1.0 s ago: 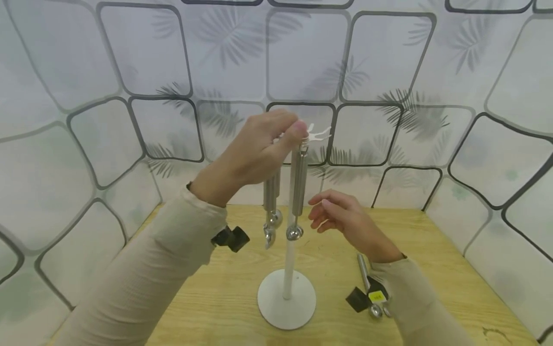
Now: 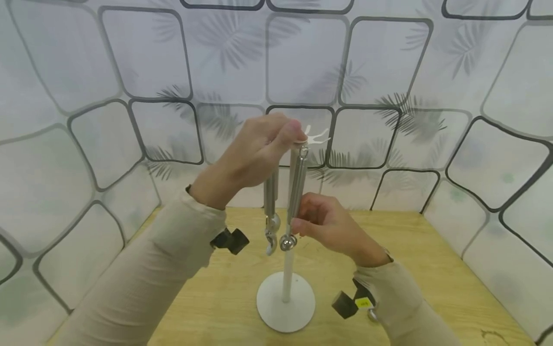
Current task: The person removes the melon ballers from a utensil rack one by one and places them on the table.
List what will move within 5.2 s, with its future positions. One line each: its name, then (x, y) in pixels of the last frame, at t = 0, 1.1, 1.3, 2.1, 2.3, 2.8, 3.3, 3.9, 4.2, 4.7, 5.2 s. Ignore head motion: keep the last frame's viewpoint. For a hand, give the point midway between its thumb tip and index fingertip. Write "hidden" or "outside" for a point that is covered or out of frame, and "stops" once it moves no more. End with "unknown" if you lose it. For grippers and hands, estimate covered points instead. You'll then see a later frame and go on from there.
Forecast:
small steel melon baller: (296, 202) (337, 198) (343, 206) (352, 238) (348, 243) (348, 252) (346, 264) (344, 272) (346, 275) (347, 281) (348, 282)
right hand: (291, 222) (327, 213) (333, 217) (345, 241) (345, 242) (344, 249) (345, 259) (344, 266) (346, 270) (348, 278) (348, 278)

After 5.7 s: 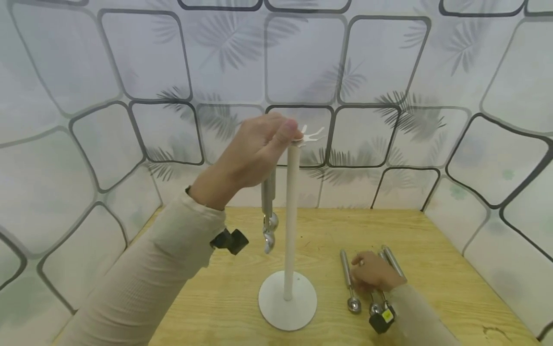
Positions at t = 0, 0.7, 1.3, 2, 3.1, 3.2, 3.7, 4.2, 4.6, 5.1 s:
large steel melon baller: (268, 206) (268, 206) (268, 206) (268, 206) (304, 212) (303, 214) (310, 212) (320, 209) (334, 209) (339, 218)
right hand: (353, 269) (342, 237) (335, 222) (328, 211) (299, 220) (297, 223) (305, 222) (318, 220) (330, 218) (336, 223)

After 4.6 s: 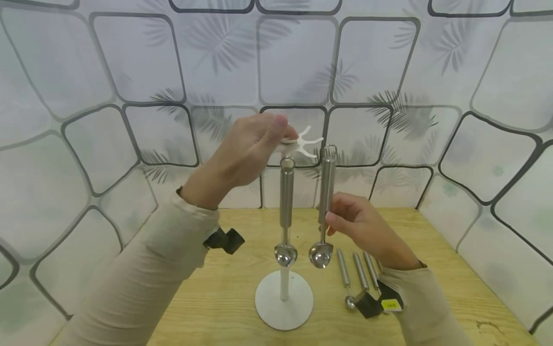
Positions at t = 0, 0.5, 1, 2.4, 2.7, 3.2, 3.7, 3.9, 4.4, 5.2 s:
large steel melon baller: (325, 207) (331, 216) (335, 228) (330, 269) (330, 272) (331, 276) stops
right hand: (322, 216) (329, 221) (333, 228) (331, 260) (330, 265) (331, 269) (330, 271) (331, 271) (328, 252) (308, 219)

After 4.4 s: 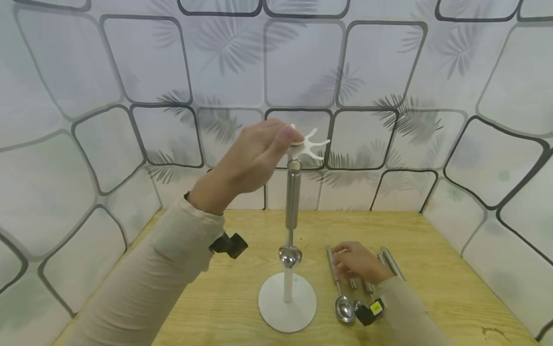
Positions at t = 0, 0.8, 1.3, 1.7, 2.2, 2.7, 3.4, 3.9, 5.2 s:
large steel melon baller: (292, 213) (292, 213) (308, 214) (311, 214) (333, 215) (356, 236) (389, 252) (409, 259) (417, 277)
left hand: (296, 139) (298, 137) (297, 137) (298, 136) (299, 138) (302, 145) (308, 157) stops
right hand: (332, 255) (314, 221) (296, 222) (305, 222) (323, 220) (351, 232) (383, 244) (403, 250) (409, 270)

